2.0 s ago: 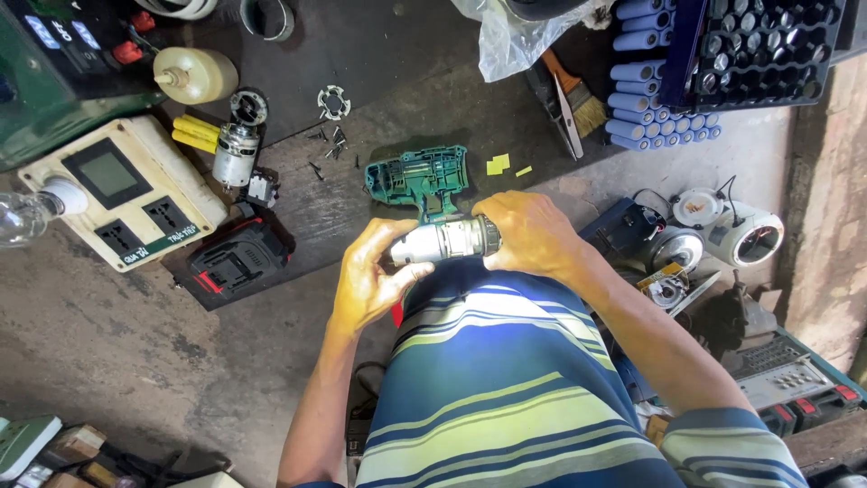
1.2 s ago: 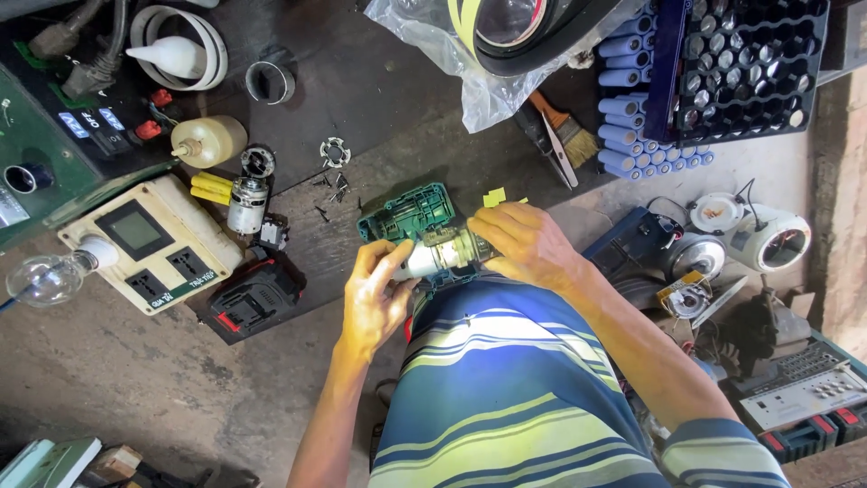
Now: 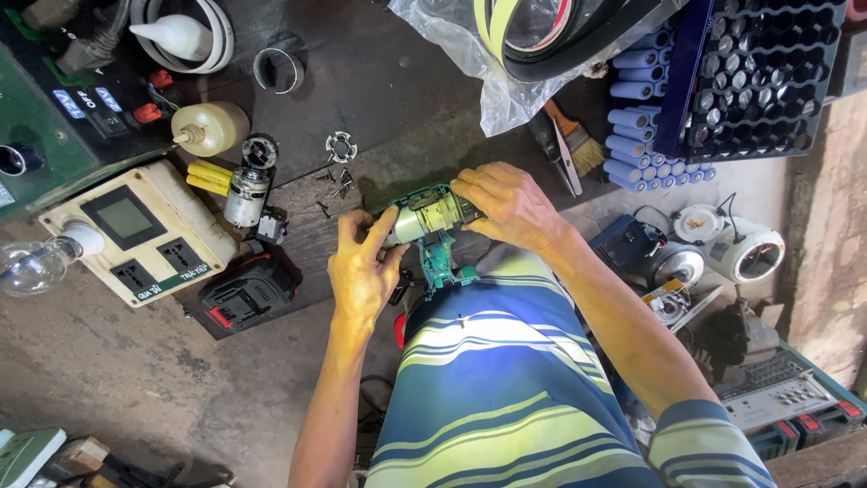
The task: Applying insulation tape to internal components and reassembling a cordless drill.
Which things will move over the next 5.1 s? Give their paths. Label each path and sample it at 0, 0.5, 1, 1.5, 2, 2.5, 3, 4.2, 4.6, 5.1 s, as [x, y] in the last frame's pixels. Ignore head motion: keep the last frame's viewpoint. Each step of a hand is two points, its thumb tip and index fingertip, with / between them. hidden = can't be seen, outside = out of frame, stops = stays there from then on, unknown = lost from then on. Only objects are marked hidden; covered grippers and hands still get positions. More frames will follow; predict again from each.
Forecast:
left hand: [405, 244]/[395, 213] [405, 243]/[396, 212] [404, 243]/[396, 213] [404, 243]/[395, 212] [397, 243]/[385, 215] [399, 243]/[392, 216] [408, 248]/[368, 219] [407, 245]/[377, 213] [412, 241]/[393, 213] [409, 238]/[392, 211]

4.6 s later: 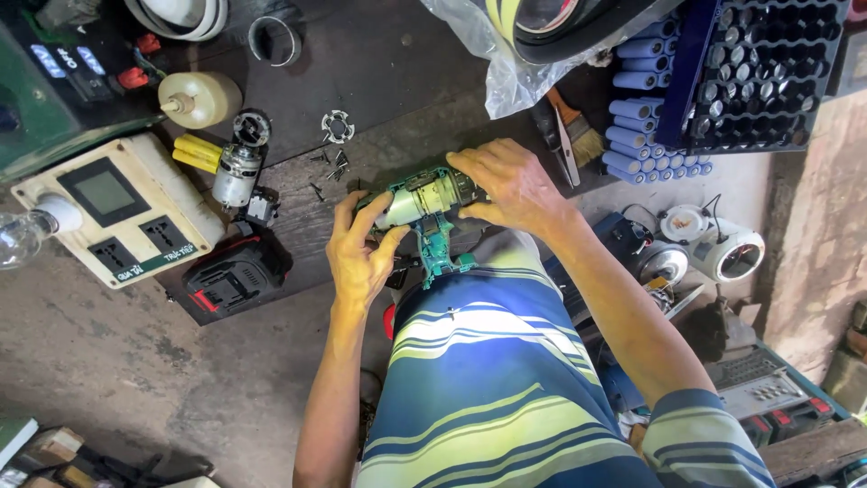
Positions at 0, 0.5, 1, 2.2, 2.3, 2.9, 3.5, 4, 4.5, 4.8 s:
drill motor and gearbox assembly: [436, 197] [436, 194] [436, 198] [442, 227] [441, 226] [442, 224] [454, 220] [459, 213] stops
green drill housing half: [429, 228] [429, 228] [429, 228] [422, 253] [421, 252] [428, 252] [441, 248] [449, 243] stops
left hand: [408, 225]/[389, 195] [405, 222]/[388, 193] [404, 223]/[393, 191] [417, 239]/[413, 212] [417, 239]/[413, 212] [430, 239]/[419, 216] [438, 238]/[423, 215] [452, 227]/[421, 197] [455, 227]/[434, 180] [460, 226]/[439, 180]
right hand: [453, 215]/[452, 163] [460, 202]/[456, 165] [461, 209]/[456, 166] [462, 237]/[467, 205] [460, 236]/[465, 204] [461, 233]/[470, 206] [468, 236]/[485, 193] [474, 228]/[484, 196] [461, 221]/[476, 195] [455, 221]/[474, 195]

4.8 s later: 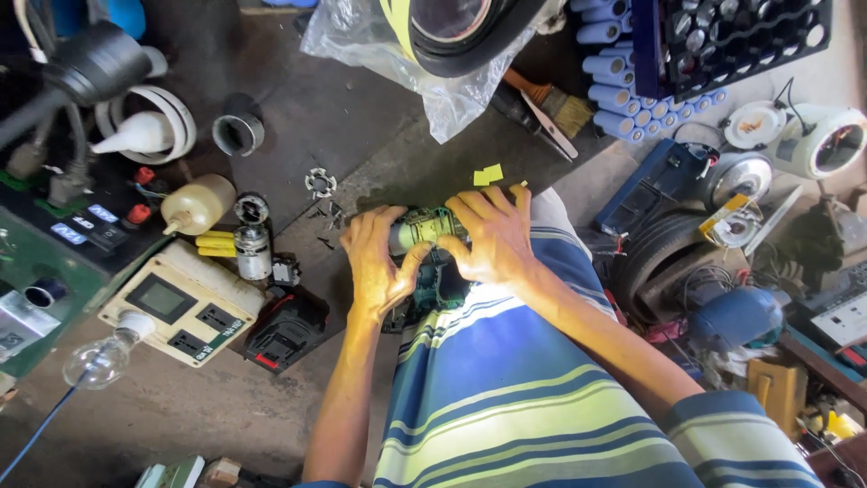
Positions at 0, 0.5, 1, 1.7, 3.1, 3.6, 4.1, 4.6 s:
green drill housing half: [432, 260] [432, 256] [434, 262] [429, 255] [415, 266] [411, 268] [413, 267] [405, 267]
left hand: [435, 246]/[407, 206] [434, 245]/[405, 206] [439, 252]/[409, 210] [417, 250]/[398, 210] [381, 268]/[345, 241] [369, 260]/[345, 242] [372, 256]/[352, 239] [366, 256]/[344, 250]
right hand: [434, 240]/[448, 208] [441, 234]/[451, 207] [450, 234]/[451, 205] [448, 233]/[437, 198] [451, 234]/[426, 202] [447, 234]/[420, 206] [445, 231]/[420, 202] [435, 234]/[417, 200]

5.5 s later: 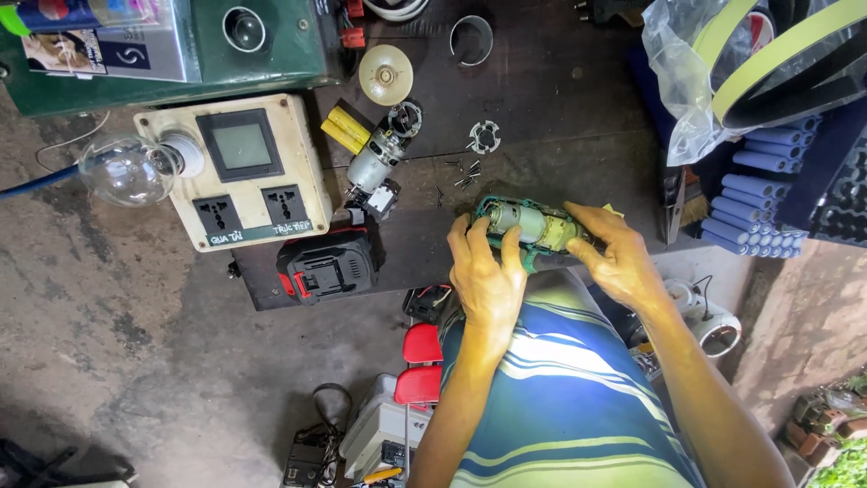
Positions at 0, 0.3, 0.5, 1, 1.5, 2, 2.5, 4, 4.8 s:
drill motor and gearbox assembly: [558, 233] [556, 232] [554, 231] [543, 231] [556, 229] [579, 226] stops
black battery terminal block: [427, 304] [427, 304] [427, 304] [422, 300] [418, 296] [409, 338] [452, 389] [541, 344] [548, 348]
grey wired trigger switch: hidden hidden hidden hidden [447, 277] [443, 284] [487, 296] [530, 268] [538, 268]
left hand: [522, 228]/[490, 219] [520, 223]/[491, 214] [524, 222]/[494, 212] [478, 254]/[449, 240] [431, 302]/[394, 283] [414, 331]/[403, 322] [463, 396]/[448, 376] [557, 384]/[540, 363] [507, 257]/[488, 248]
right hand: [568, 245]/[565, 208] [568, 243]/[564, 206] [565, 246]/[565, 207] [562, 243]/[565, 206] [589, 249]/[615, 225] [550, 312]/[551, 301] [537, 334]/[534, 318] [546, 306]/[540, 292] [541, 332]/[542, 319]

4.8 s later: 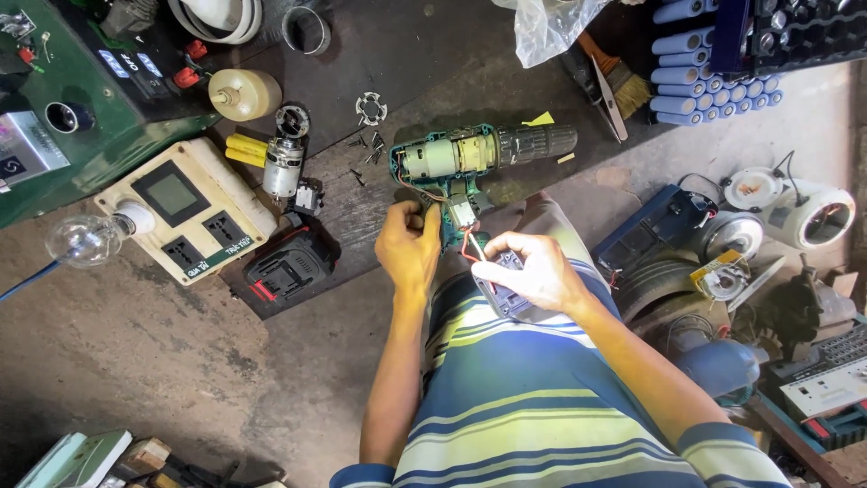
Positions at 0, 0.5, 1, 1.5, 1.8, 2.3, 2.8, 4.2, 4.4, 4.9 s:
black battery terminal block: [507, 287] [498, 277] [471, 283] [467, 282] [468, 279] stops
grey wired trigger switch: [462, 213] [464, 214] [456, 231] [459, 226] [458, 226] [456, 224] [460, 221] [458, 208] [460, 210] [465, 209]
small black plastic lever: hidden [396, 224] [410, 235] hidden hidden hidden hidden [520, 211] [517, 218] [484, 236]
left hand: [437, 212]/[418, 210] [404, 221]/[393, 210] [418, 241]/[412, 230] [461, 271]/[453, 260] [485, 266]/[476, 250] [439, 206]/[438, 202] [439, 200]/[443, 205] [464, 221]/[443, 198] [454, 229]/[440, 208] [473, 238]/[471, 228]
right hand: [481, 274]/[485, 261] [475, 267]/[487, 259] [475, 267]/[485, 241] [477, 279]/[480, 247] [485, 259]/[468, 248] [501, 211]/[490, 204] [469, 218]/[479, 227] [497, 214]/[506, 200] [529, 216]/[510, 196] [490, 246]/[502, 210]

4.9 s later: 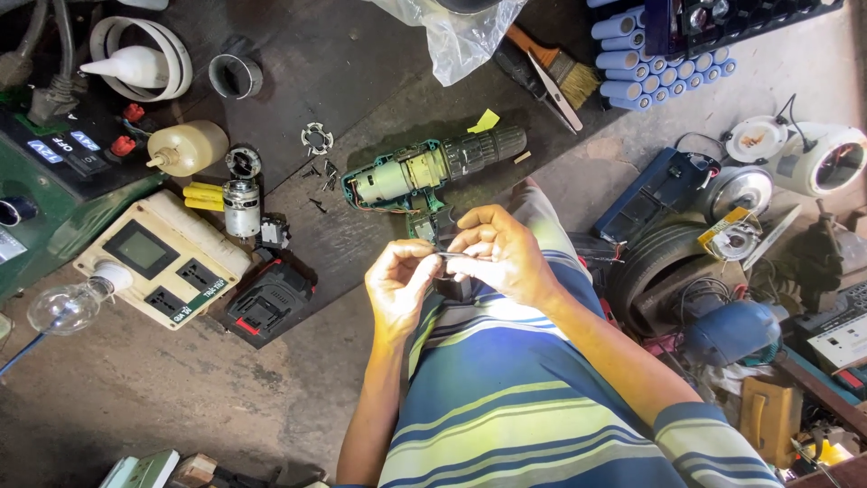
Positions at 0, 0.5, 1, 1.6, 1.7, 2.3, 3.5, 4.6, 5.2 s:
small black plastic lever: [448, 255] [455, 220] [439, 222] hidden hidden hidden hidden hidden hidden
left hand: [437, 259]/[433, 250] [411, 238]/[414, 231] [413, 218]/[418, 201] [411, 210]/[408, 198] [423, 211]/[422, 200] [434, 216]/[430, 204] [435, 240]/[402, 222] [437, 234]/[413, 215] [438, 232]/[415, 221]
right hand: [457, 264]/[464, 224] [456, 224]/[463, 217] [437, 236]/[440, 229] [447, 212]/[449, 220] [447, 209]/[451, 216] [442, 212]/[446, 213] [451, 224]/[438, 192] [432, 207]/[434, 201] [437, 198]/[435, 198]

